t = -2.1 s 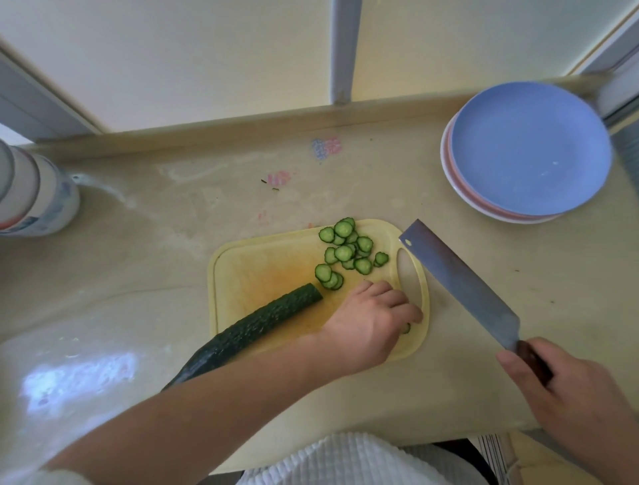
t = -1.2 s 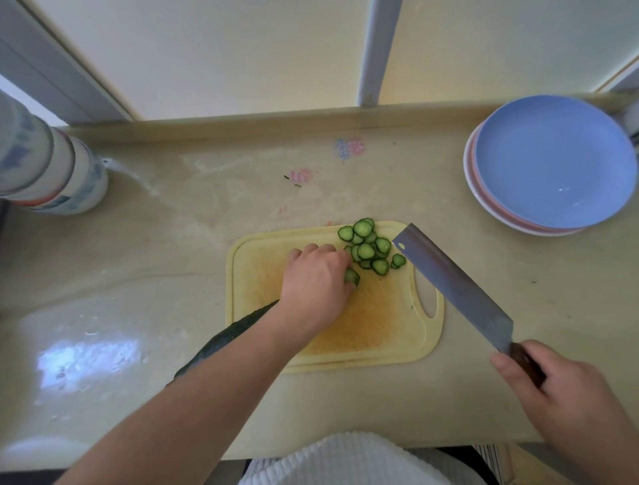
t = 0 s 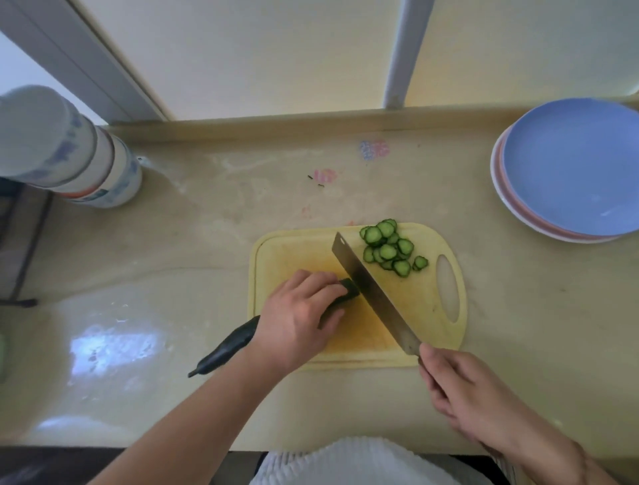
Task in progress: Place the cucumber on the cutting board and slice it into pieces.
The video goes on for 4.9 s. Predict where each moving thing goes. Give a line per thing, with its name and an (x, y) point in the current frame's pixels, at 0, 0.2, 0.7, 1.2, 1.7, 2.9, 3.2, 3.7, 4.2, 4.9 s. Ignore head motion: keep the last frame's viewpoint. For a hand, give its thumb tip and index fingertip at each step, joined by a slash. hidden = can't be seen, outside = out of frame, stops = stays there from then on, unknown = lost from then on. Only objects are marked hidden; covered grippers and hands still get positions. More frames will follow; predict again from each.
cleaver with wooden handle: (384, 305) (376, 304) (379, 312) (365, 298) (371, 292) (360, 297) (356, 294) stops
right hand: (418, 344)/(435, 389) (406, 340)/(427, 379) (413, 359)/(443, 397) (395, 332)/(424, 378) (401, 334)/(430, 381) (391, 341)/(423, 384) (386, 327)/(415, 376) (389, 332)/(420, 376) (382, 327)/(409, 372) (386, 337)/(421, 379)

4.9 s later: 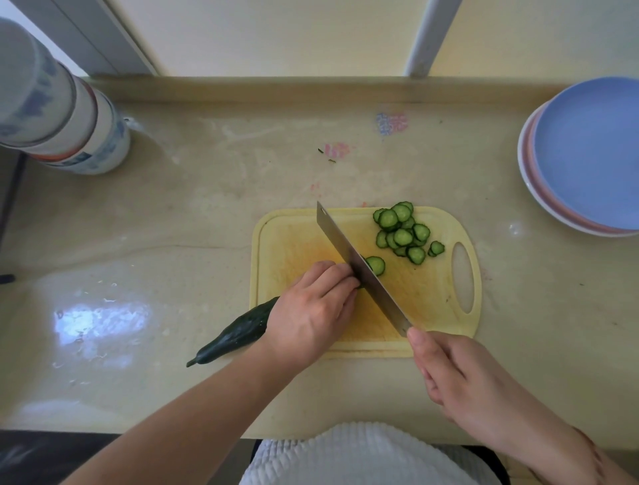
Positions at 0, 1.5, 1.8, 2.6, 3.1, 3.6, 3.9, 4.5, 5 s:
cleaver with wooden handle: (373, 285) (366, 272) (365, 275) (363, 272) (369, 280) (369, 282) (359, 276) (366, 279) (359, 271)
right hand: (411, 334)/(441, 377) (402, 307)/(422, 352) (401, 318)/(428, 361) (400, 309)/(422, 355) (407, 326)/(430, 372) (408, 331)/(431, 376) (388, 315)/(412, 358) (404, 326)/(428, 371) (392, 305)/(414, 351)

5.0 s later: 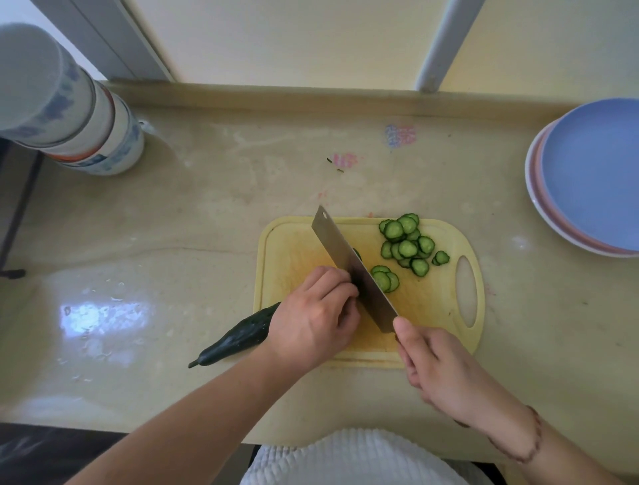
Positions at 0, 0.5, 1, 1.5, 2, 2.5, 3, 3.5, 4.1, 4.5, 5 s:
cleaver with wooden handle: (363, 282) (368, 289) (361, 282) (363, 286) (363, 281) (363, 290) (371, 280) (360, 290) (361, 285) (353, 290) (382, 273)
left hand: (351, 293)/(352, 293) (350, 296)/(351, 295) (349, 296)/(349, 293) (348, 295)/(349, 296) (349, 296)/(349, 296) (348, 296)/(348, 296) (349, 297)/(349, 298) (345, 298)/(347, 299) (343, 299)/(344, 303) stops
right hand: (396, 317)/(416, 364) (404, 335)/(429, 386) (393, 319)/(412, 366) (400, 332)/(421, 381) (397, 318)/(417, 363) (400, 334)/(426, 384) (402, 317)/(422, 364) (398, 334)/(420, 382) (394, 330)/(419, 378) (386, 335)/(411, 378) (411, 309)/(429, 358)

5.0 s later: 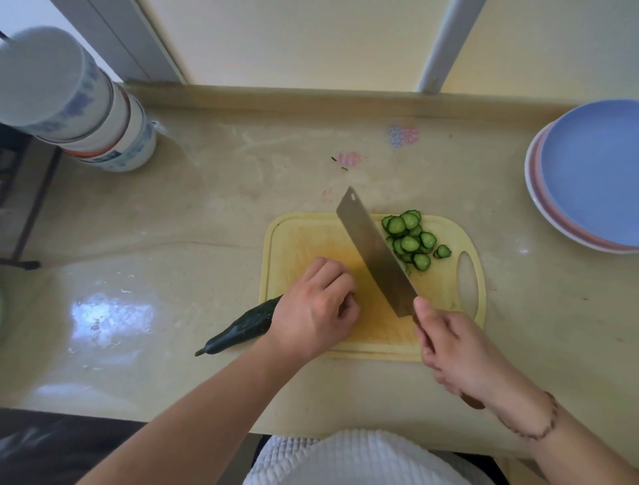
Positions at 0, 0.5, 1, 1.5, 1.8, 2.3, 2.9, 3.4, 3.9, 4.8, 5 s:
cleaver with wooden handle: (384, 265) (381, 275) (386, 284) (404, 277) (413, 287) (413, 306) (460, 321) (369, 287) (375, 289) (378, 289) (374, 280)
long dark green cucumber: (270, 313) (277, 317) (307, 321) (307, 321) (307, 321) (307, 321) (307, 321) (271, 322) (284, 315) (288, 308) (286, 307)
row of overlapping cucumber slices: (386, 271) (386, 271) (410, 278) (425, 266) (425, 265) (410, 258) (391, 272) stops
left hand: (342, 291)/(345, 294) (336, 296)/(342, 288) (422, 300)/(427, 272) (430, 286)/(439, 277) (433, 284)/(442, 276) (420, 262)/(423, 259) (336, 206)/(340, 207) (329, 311)/(330, 279) (346, 298)/(356, 281) (350, 296)/(362, 288) (350, 298)/(360, 286)
right hand: (413, 298)/(430, 348) (415, 322)/(440, 362) (412, 336)/(451, 352) (427, 325)/(453, 328) (432, 330)/(464, 344) (441, 361)/(481, 374) (513, 404)/(534, 425) (404, 319)/(416, 361) (402, 330)/(422, 373) (412, 335)/(439, 378) (404, 321)/(425, 363)

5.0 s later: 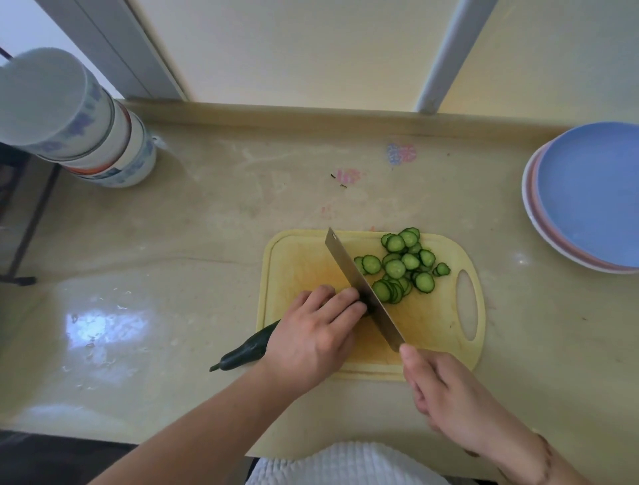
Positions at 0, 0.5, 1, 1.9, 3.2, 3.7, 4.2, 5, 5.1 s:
cleaver with wooden handle: (373, 301) (374, 309) (375, 308) (367, 304) (356, 294) (367, 290) (362, 300) stops
left hand: (349, 317)/(359, 304) (349, 321)/(360, 312) (351, 318)/(360, 310) (353, 315)/(356, 306) (352, 315)/(354, 309) stops
right hand: (404, 345)/(424, 386) (410, 364)/(436, 402) (408, 359)/(438, 398) (402, 356)/(429, 396) (385, 339)/(406, 380) (397, 336)/(418, 380) (392, 349)/(415, 392) stops

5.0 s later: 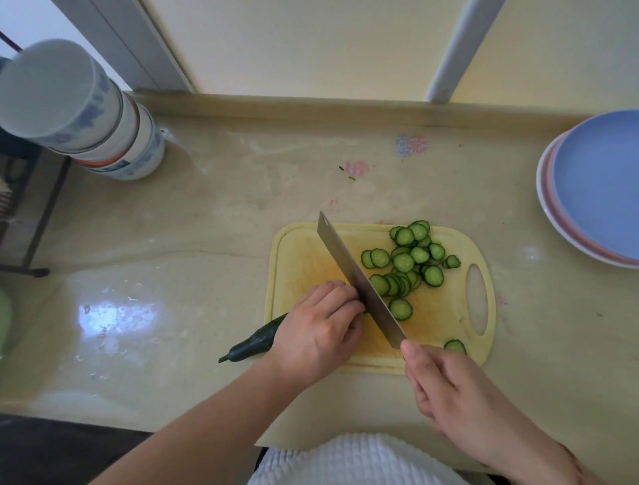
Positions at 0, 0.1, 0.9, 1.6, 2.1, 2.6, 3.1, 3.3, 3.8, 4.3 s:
cleaver with wooden handle: (369, 294) (369, 294) (366, 289) (372, 278) (359, 287) (370, 276) (395, 265) (397, 275) (434, 298) (520, 309)
round cucumber slice: hidden hidden hidden hidden (376, 300) (391, 277) (406, 281) (405, 291) (371, 261) hidden
left hand: (356, 307)/(357, 307) (356, 308)/(358, 305) (356, 307)/(356, 307) (354, 309)/(355, 311) (352, 308)/(355, 310) (355, 308)/(355, 312) (356, 308)/(359, 305) (390, 325)/(407, 303) (398, 296)/(392, 264) (406, 297)/(405, 274)
right hand: (404, 346)/(426, 389) (403, 346)/(425, 389) (400, 341)/(422, 384) (400, 319)/(418, 363) (394, 338)/(415, 379) (398, 314)/(415, 361) (427, 321)/(461, 357) (428, 331)/(466, 348) (458, 362)/(504, 374) (559, 373)/(594, 398)

